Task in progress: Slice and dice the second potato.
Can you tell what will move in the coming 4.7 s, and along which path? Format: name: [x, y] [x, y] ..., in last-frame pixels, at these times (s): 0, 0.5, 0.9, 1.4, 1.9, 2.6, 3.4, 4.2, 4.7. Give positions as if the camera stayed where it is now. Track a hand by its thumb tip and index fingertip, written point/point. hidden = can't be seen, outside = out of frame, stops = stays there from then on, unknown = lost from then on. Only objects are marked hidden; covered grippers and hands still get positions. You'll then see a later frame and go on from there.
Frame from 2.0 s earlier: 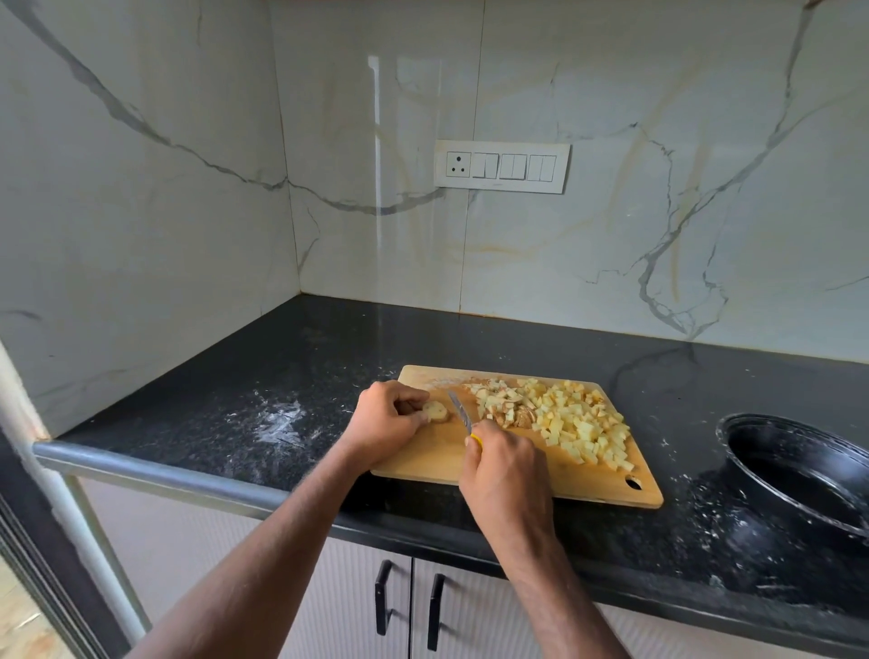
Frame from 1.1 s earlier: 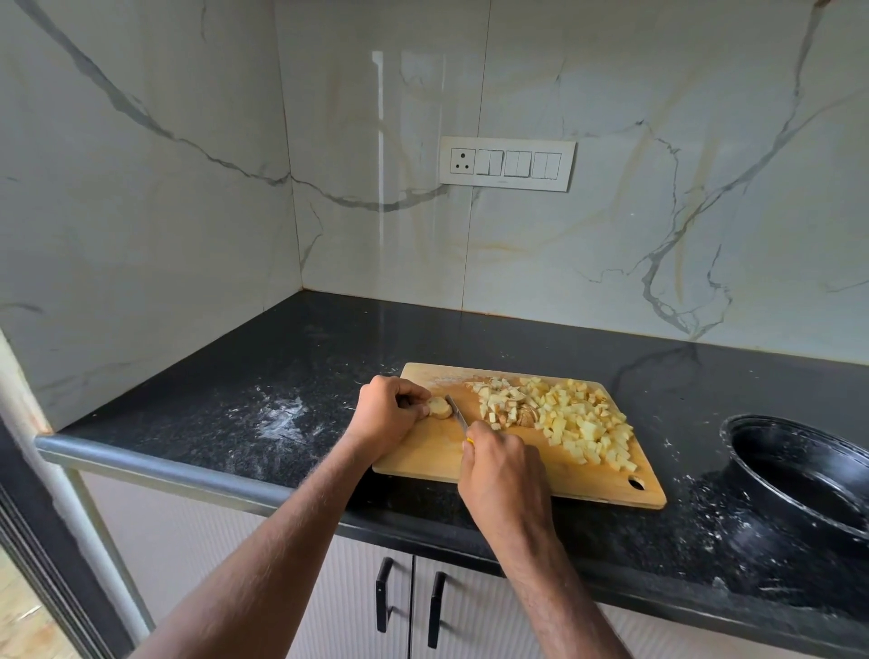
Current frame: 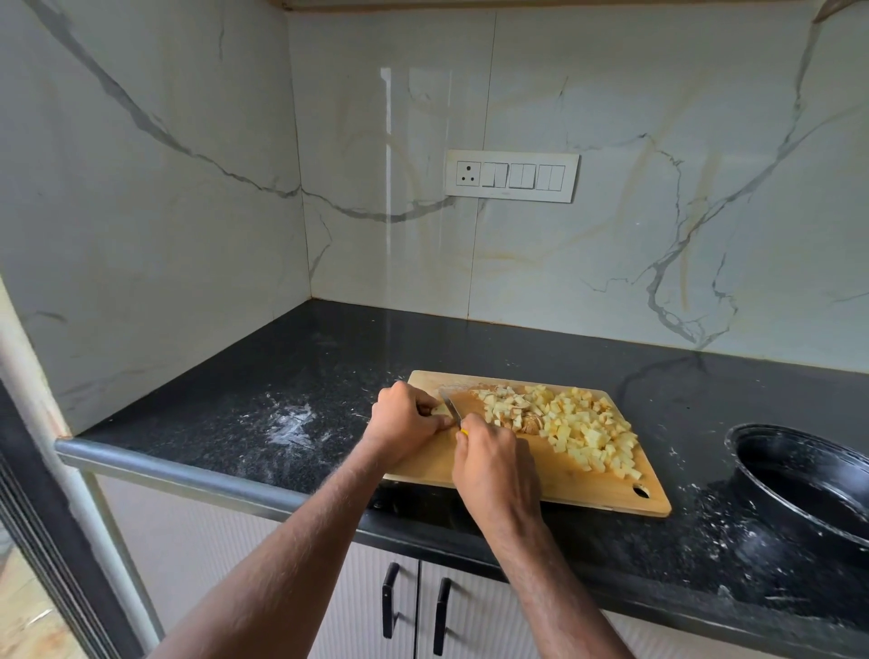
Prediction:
yellow-handled knife: [459, 423] [448, 411] [460, 427] [457, 427] [450, 427] [442, 422] [480, 424] [481, 419] [500, 425]
left hand: [451, 419]/[439, 404] [439, 420]/[439, 428] [447, 416]/[441, 414] [433, 417]/[432, 416] [434, 414]/[434, 408] [437, 416]/[435, 405] [443, 404]/[441, 393] [425, 400]/[440, 386] [442, 403]/[443, 411]
right hand: [459, 429]/[462, 427] [460, 423]/[455, 413] [472, 449]/[467, 451] [461, 434]/[463, 437] [457, 441]/[457, 439] [453, 438]/[449, 430] [487, 445]/[487, 447] [491, 423]/[490, 419] [502, 431]/[508, 422]

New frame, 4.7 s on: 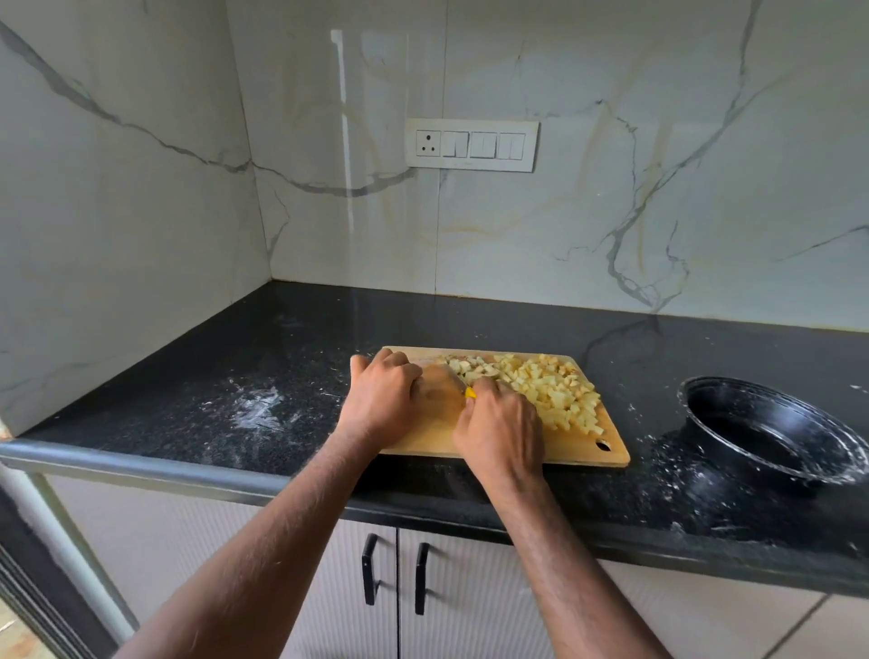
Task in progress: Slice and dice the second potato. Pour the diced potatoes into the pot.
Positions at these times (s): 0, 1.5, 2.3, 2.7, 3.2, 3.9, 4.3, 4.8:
wooden cutting board: [492, 405] [492, 405] [497, 406] [487, 405] [480, 395] [568, 352] [651, 356] [653, 349]
yellow-handled knife: [470, 393] hidden [679, 477] stops
pile of diced potatoes: [538, 386] [538, 386] [538, 386] [538, 386] [538, 386] [538, 386] [538, 386] [700, 351]
left hand: [412, 376]/[414, 384] [559, 433]/[545, 434] [425, 382]/[382, 377] [394, 375]/[377, 388] [395, 369]/[386, 377] [457, 318]/[459, 325] [542, 306]/[542, 311] [549, 292]/[551, 299]
right hand: [473, 399]/[477, 390] [622, 439]/[621, 434] [601, 416]/[603, 416] [604, 415]/[600, 414] [608, 413]/[602, 411] [779, 371]/[749, 360] [757, 345]/[749, 326] [725, 343]/[720, 332]

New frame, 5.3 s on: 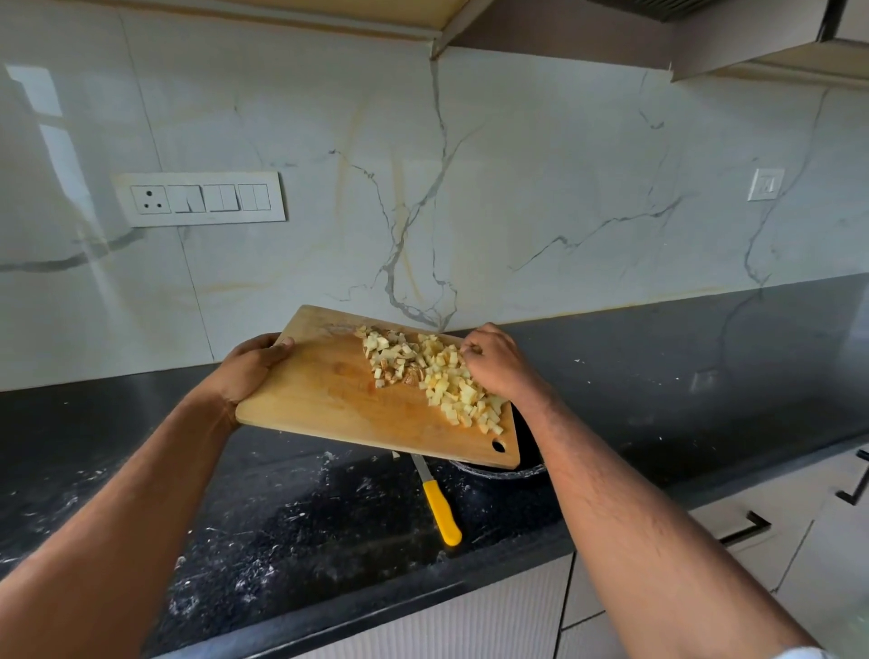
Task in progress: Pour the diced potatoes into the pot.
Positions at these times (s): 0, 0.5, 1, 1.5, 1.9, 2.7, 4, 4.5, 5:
wooden cutting board: [380, 387] [372, 392] [363, 391] [349, 394] [335, 391] [332, 385] [333, 380] [339, 378] [341, 380]
pile of diced potatoes: [437, 372] [434, 381] [427, 383] [413, 382] [402, 382] [400, 375] [384, 367] [378, 359] [373, 360]
left hand: [292, 341]/[303, 348] [283, 340]/[294, 348] [273, 336]/[286, 343] [260, 335]/[276, 339] [240, 334]/[258, 339] [241, 322]/[259, 329] [245, 319]/[259, 322] [255, 316]/[266, 318] [257, 317]/[268, 320]
right hand: [470, 352]/[460, 358] [484, 381]/[474, 388] [513, 395]/[508, 407] [485, 363]/[473, 365] [488, 411]/[476, 411] [432, 342]/[428, 332] [443, 380]/[439, 380] [405, 335]/[395, 338] [379, 401]/[401, 359]

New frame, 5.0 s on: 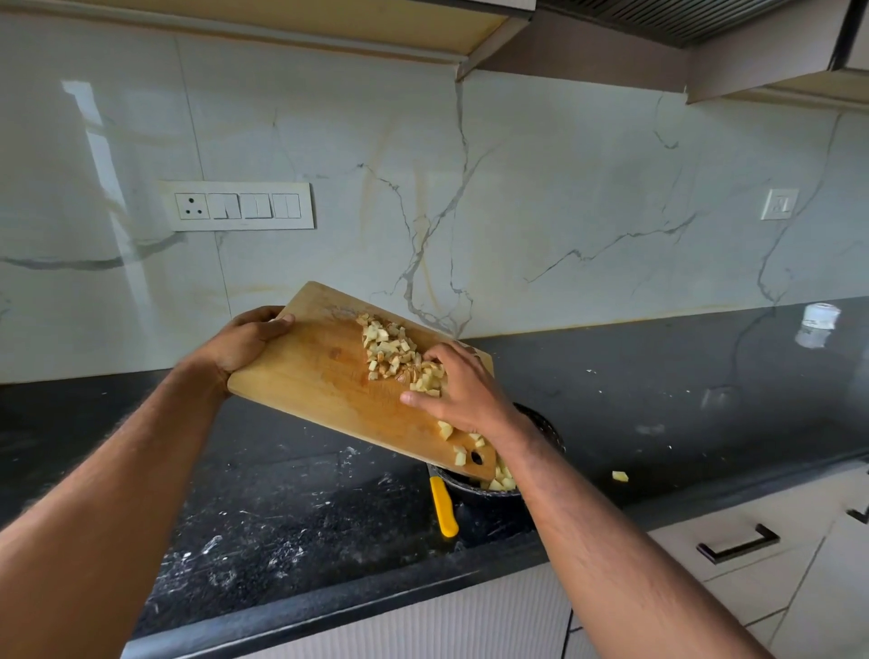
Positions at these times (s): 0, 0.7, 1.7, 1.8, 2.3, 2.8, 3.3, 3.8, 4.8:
wooden cutting board: [367, 378] [367, 379] [363, 375] [359, 373] [353, 371] [360, 375] [362, 377] [362, 378] [335, 356]
pile of diced potatoes: [401, 359] [395, 360] [381, 352] [381, 352] [381, 352] [367, 335] [364, 344] [398, 388] [458, 507]
left hand: [292, 316]/[300, 319] [293, 324]/[302, 327] [285, 324]/[293, 326] [284, 321]/[291, 323] [270, 319]/[277, 319] [286, 317]/[294, 317] [285, 321]/[294, 320] [285, 320]/[296, 321] [246, 303]/[254, 304]
right hand: [402, 398]/[423, 360] [430, 406]/[434, 402] [418, 413]/[419, 386] [409, 438]/[411, 414] [472, 453]/[483, 456] [340, 339]/[357, 299] [356, 349]/[358, 325] [398, 388]/[396, 370] [472, 453]/[468, 437]

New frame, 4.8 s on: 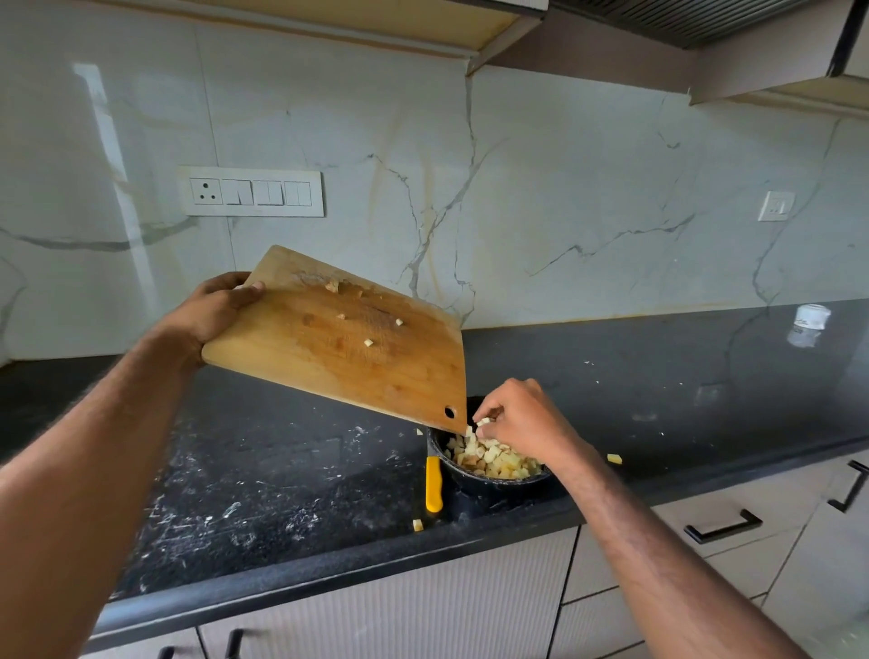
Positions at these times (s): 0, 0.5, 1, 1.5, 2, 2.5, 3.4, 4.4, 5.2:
wooden cutting board: [345, 338] [365, 349] [370, 352] [369, 356] [365, 358] [343, 363] [283, 433] [274, 451] [274, 451]
small potato cube: [417, 524] [417, 524] [417, 524] [417, 524] [417, 524] [417, 524] [417, 524] [375, 414] hidden
left hand: [262, 284]/[269, 286] [289, 287]/[293, 287] [300, 287]/[306, 286] [295, 292]/[302, 291] [295, 295]/[300, 295] [252, 323]/[262, 325] [174, 413]/[180, 413] [392, 404]/[383, 410] [425, 418]/[426, 397]
right hand: [474, 431]/[471, 417] [445, 342]/[445, 327] [379, 298]/[380, 297] [401, 341]/[396, 333] [404, 387]/[400, 373] [470, 399]/[461, 384] [483, 406]/[481, 394] [481, 409]/[473, 422] [584, 454]/[593, 452]

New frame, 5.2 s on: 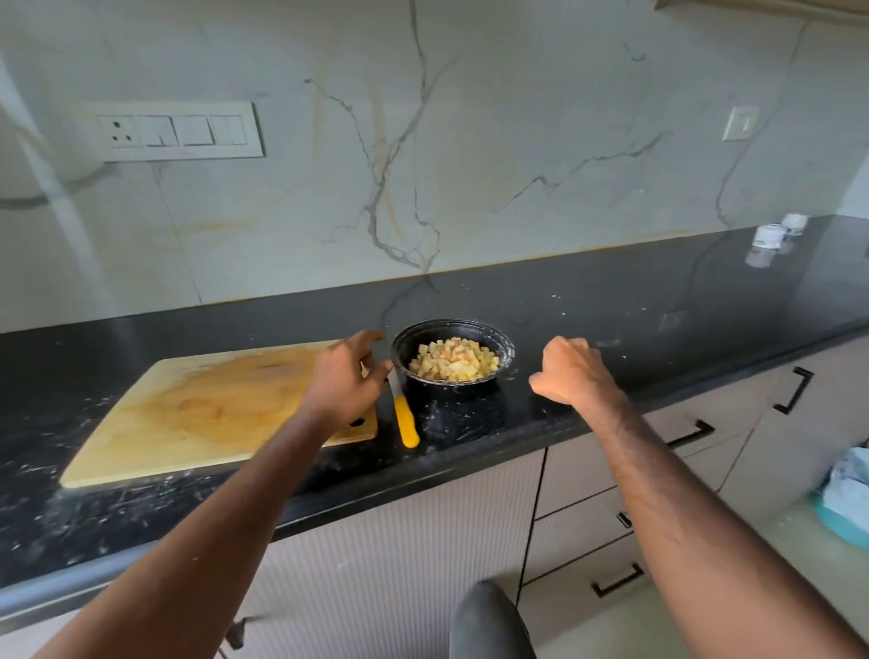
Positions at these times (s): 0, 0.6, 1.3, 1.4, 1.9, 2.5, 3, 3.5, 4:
wooden cutting board: [231, 409] [231, 409] [231, 409] [231, 409] [251, 404] [254, 415] [255, 398] stops
yellow-handled knife: [402, 406] [402, 406] [398, 406] [398, 405] [371, 368] [350, 371] stops
left hand: [387, 361]/[387, 340] [387, 377]/[368, 344] [319, 350]/[312, 336] [270, 355]/[246, 349] [152, 392]/[115, 419] [176, 423]/[129, 457] [173, 407]/[133, 438] [197, 419]/[191, 401] [202, 417]/[189, 403]
right hand: [548, 382]/[556, 379] [438, 343]/[443, 360] [388, 399]/[408, 394] [389, 411]/[402, 393] [370, 382]/[384, 379] [337, 419]/[369, 379] [337, 383]/[359, 370] [333, 384]/[353, 379] [322, 383]/[344, 363]

